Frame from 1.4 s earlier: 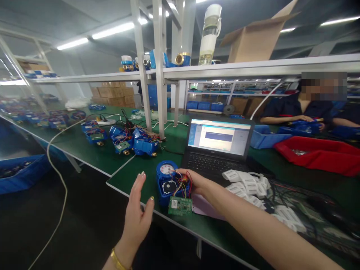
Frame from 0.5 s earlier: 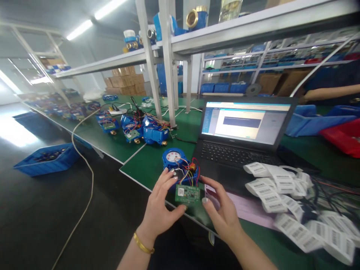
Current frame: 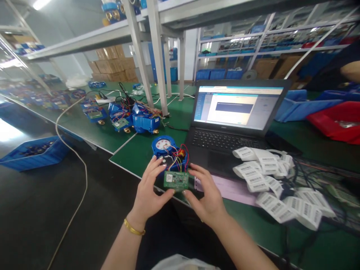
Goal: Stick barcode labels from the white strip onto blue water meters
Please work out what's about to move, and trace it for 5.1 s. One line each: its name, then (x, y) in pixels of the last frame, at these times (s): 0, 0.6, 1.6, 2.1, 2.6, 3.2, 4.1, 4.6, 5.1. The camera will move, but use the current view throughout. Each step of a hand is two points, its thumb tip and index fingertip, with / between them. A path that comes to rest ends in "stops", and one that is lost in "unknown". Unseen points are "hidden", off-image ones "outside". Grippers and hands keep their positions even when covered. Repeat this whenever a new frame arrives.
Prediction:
white barcode label strip: (270, 182) (270, 182) (270, 182) (270, 182) (274, 177) (290, 167) (270, 179) (295, 183) (299, 183)
right hand: (188, 189)/(189, 172) (190, 187)/(189, 171) (208, 196)/(207, 175) (304, 148)/(294, 147) (280, 162)/(267, 153) (284, 165)/(284, 164) (289, 160)/(288, 157) (321, 151)/(311, 148) (326, 151)/(322, 146)

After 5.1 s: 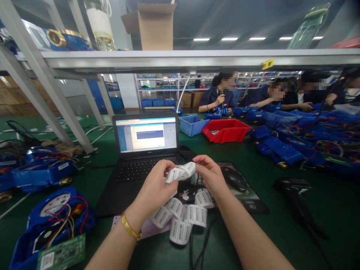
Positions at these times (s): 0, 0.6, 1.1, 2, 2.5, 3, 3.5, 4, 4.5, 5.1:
blue water meter with wired circuit board: (53, 227) (53, 227) (53, 227) (53, 227) (53, 227) (53, 227) (45, 250) (65, 235) (67, 232) (69, 227)
white barcode label strip: (180, 202) (181, 204) (181, 205) (184, 205) (169, 208) stops
single barcode label: hidden hidden (178, 175) (194, 166) (176, 187) (115, 267) (113, 260) (68, 251) (74, 238) (72, 237)
left hand: (171, 182)/(175, 172) (173, 183)/(182, 167) (175, 179)/(178, 163) (166, 191)/(163, 170) outside/(26, 257) outside/(83, 237) (54, 258)/(85, 212) (49, 205)/(75, 196) (55, 201)/(79, 192) (55, 199)/(80, 191)
right hand: (194, 166)/(195, 161) (185, 175)/(185, 169) (183, 176)/(184, 175) (194, 168)/(197, 166) (174, 187)/(180, 185) (119, 255)/(126, 258) (114, 253)/(123, 253) (78, 243)/(81, 245) (86, 230)/(85, 233) (88, 227)/(84, 231)

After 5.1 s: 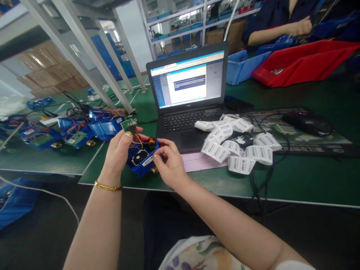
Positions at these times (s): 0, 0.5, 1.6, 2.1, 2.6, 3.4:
black computer mouse: (308, 123) (308, 123) (308, 123) (302, 118) (289, 116) (291, 115)
right hand: (156, 156)/(155, 158) (153, 157)/(155, 158) (348, 117)/(351, 118) (305, 120)/(309, 111) (283, 120)/(281, 112) (286, 119)/(285, 112)

